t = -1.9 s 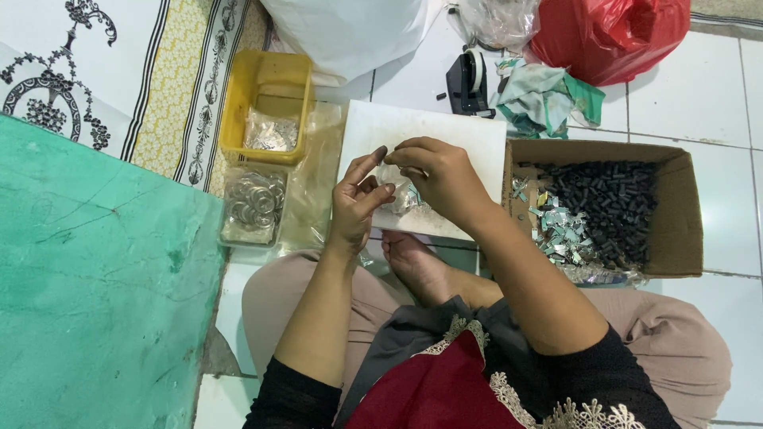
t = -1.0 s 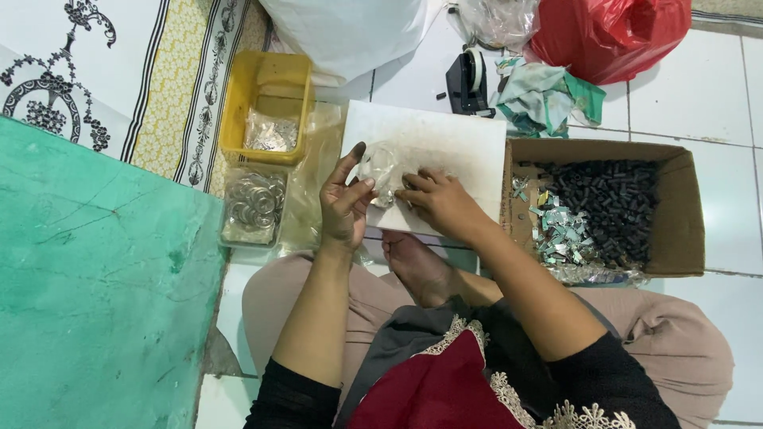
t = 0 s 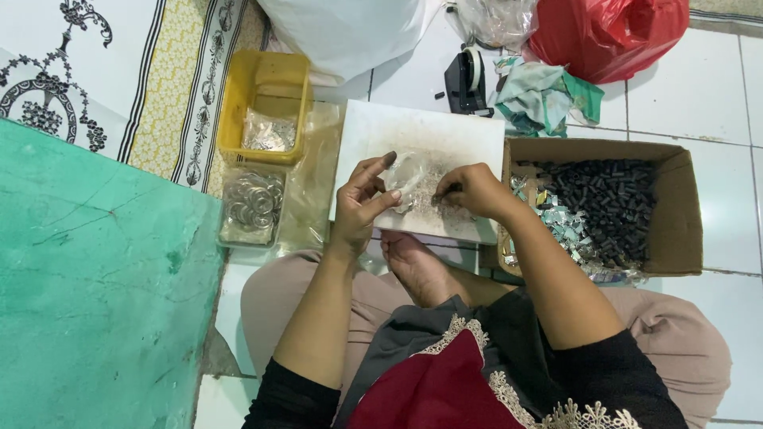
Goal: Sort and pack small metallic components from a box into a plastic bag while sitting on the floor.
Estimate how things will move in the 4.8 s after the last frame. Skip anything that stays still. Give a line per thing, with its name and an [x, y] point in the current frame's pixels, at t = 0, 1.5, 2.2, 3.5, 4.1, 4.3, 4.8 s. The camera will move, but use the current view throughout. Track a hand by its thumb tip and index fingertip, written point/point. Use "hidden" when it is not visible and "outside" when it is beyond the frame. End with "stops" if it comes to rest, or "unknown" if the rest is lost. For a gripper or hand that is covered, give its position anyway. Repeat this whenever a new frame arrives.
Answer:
left hand: [400, 193]/[389, 157] [394, 187]/[378, 148] [392, 188]/[374, 147] [390, 188]/[379, 153] [392, 189]/[381, 155] [391, 187]/[381, 155] [399, 196]/[394, 183]
right hand: [447, 203]/[440, 195] [397, 170]/[388, 157] [429, 159]/[427, 145] [424, 199]/[424, 188] [435, 150]/[439, 145] [400, 168]/[404, 161] [421, 179]/[428, 163]

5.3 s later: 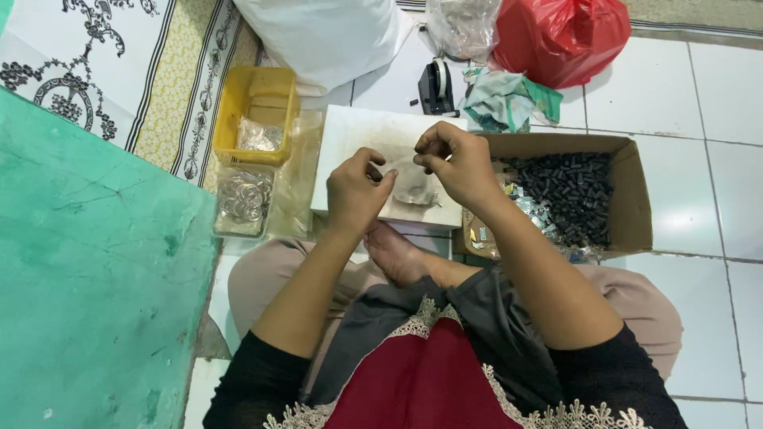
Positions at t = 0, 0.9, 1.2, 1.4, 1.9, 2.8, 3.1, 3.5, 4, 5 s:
clear plastic bag of metal pieces: [411, 181] [424, 192] [431, 192] [433, 193] [427, 192] [436, 173] [427, 161] [412, 175] [401, 169] [401, 173]
left hand: [394, 173]/[381, 163] [403, 158]/[411, 167] [424, 188]/[408, 184] [419, 179]/[414, 175] [418, 241]/[405, 185] [423, 232]/[417, 210] [425, 213]/[413, 201] [418, 199]/[400, 183] [400, 148]/[383, 129] [380, 135]/[390, 132]
right hand: [419, 158]/[420, 147] [462, 185]/[462, 173] [463, 168]/[465, 163] [449, 174]/[468, 143] [440, 171]/[439, 165] [453, 131]/[457, 128] [440, 120]/[444, 114] [425, 128]/[429, 121] [416, 136]/[423, 126] [410, 150]/[420, 123]

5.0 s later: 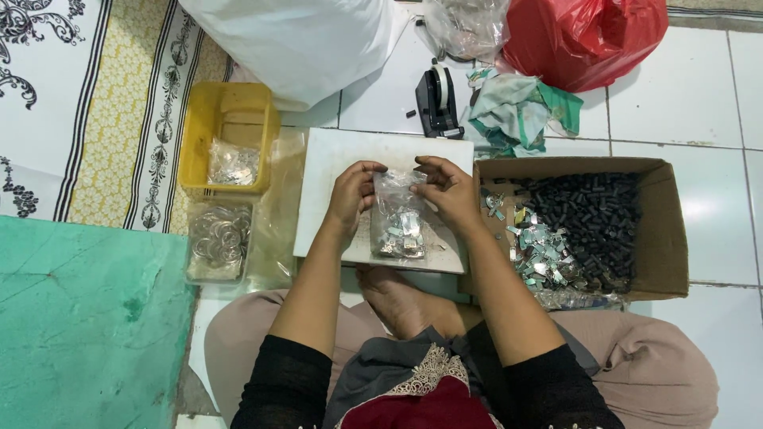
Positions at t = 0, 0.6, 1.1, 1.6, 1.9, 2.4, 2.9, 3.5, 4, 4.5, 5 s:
clear plastic bag of metal pieces: [398, 216] [398, 224] [401, 231] [405, 225] [400, 224] [400, 226] [399, 227] [400, 226] [400, 228] [402, 232] [400, 225]
left hand: [372, 173]/[384, 166] [380, 198]/[382, 182] [386, 213]/[398, 190] [392, 229]/[395, 197] [391, 202]/[391, 201] [395, 214]/[390, 204] [394, 212]/[386, 203] [394, 213]/[387, 203] [391, 213]/[388, 206] [391, 213]/[390, 202] [392, 213]/[392, 202]
right hand: [408, 189]/[419, 157] [408, 198]/[413, 186] [409, 222]/[399, 205] [400, 248]/[402, 214] [403, 243]/[402, 212] [463, 118]/[468, 114] [453, 121]/[468, 124] [460, 140]/[475, 138] [478, 135]/[489, 136] [401, 204]/[400, 202] [401, 220]/[407, 213]

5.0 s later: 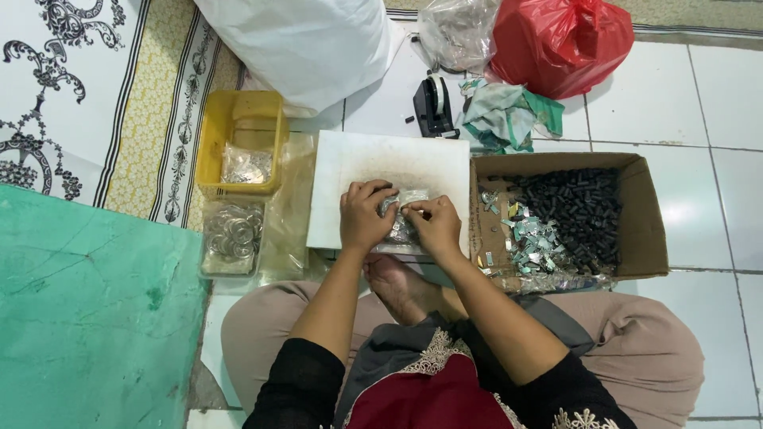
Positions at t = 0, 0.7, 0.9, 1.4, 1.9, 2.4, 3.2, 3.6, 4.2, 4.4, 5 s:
clear plastic bag of metal pieces: [404, 217] [405, 217] [405, 216] [406, 222] [397, 217] [399, 221] [296, 159] [245, 129] [244, 152] stops
left hand: [397, 206]/[396, 195] [397, 206]/[396, 194] [394, 202]/[395, 190] [408, 214]/[404, 202] [362, 208]/[358, 189] [392, 217]/[378, 210] [269, 162]/[259, 155] [229, 134]/[202, 133] [381, 176]/[387, 159] [476, 218]/[487, 208] [513, 267]/[514, 249]
right hand: [405, 213]/[410, 207] [405, 207]/[425, 184] [404, 205]/[425, 185] [407, 237]/[422, 220] [398, 248]/[406, 237] [402, 225]/[417, 210] [312, 157]/[315, 142] [262, 122]/[272, 103] [405, 198]/[399, 183] [502, 214]/[500, 200] [541, 251]/[537, 241]

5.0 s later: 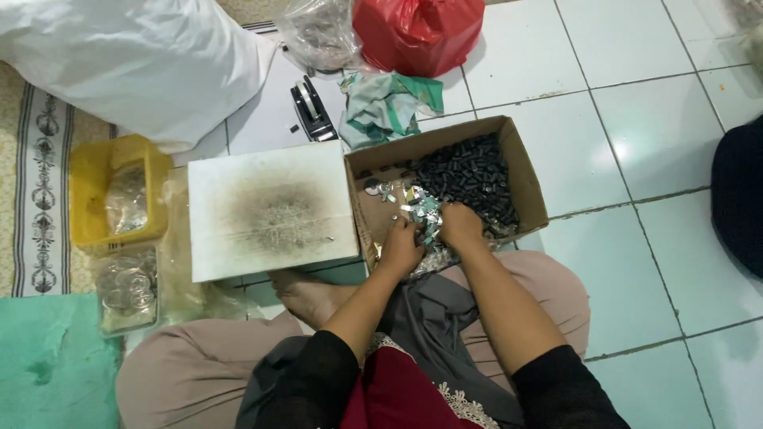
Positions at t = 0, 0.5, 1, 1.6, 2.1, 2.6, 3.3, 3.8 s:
bunch of small silver and teal metal pieces: hidden hidden [426, 227] [422, 225] [406, 219] [302, 229] [296, 233] [285, 229]
left hand: [421, 248]/[420, 229] [421, 248]/[421, 231] [422, 241]/[421, 221] [419, 231]/[419, 221] [402, 226]/[398, 218] [292, 236]/[290, 227] [300, 231]/[305, 221] [425, 244]/[428, 231]
right hand: [445, 225]/[443, 216] [437, 225]/[431, 224] [436, 229]/[431, 226] [429, 229]/[425, 220] [409, 223]/[407, 214] [304, 228]/[305, 220] [419, 213]/[410, 202] [438, 235]/[432, 218]

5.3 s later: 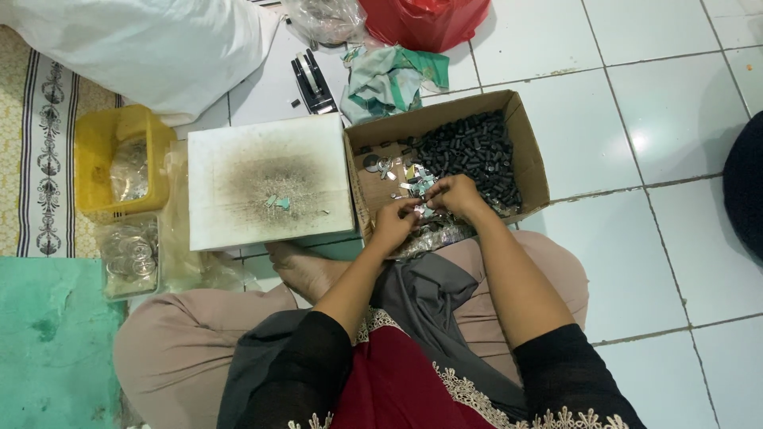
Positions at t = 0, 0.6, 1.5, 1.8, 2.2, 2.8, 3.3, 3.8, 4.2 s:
bunch of small silver and teal metal pieces: [423, 207] [419, 203] [286, 196] [283, 189] stops
left hand: [417, 213]/[420, 201] [419, 213]/[412, 198] [280, 210]/[269, 193] [262, 202]/[256, 185] [263, 199]/[260, 187] [415, 215]/[422, 208] [420, 232]/[422, 222] stops
right hand: [429, 204]/[428, 195] [424, 202]/[425, 194] [287, 204]/[291, 195] [289, 193]/[287, 185] [357, 186]/[352, 173] [444, 217]/[437, 210] [437, 217]/[433, 210] [434, 227]/[433, 223] [430, 224]/[434, 222]

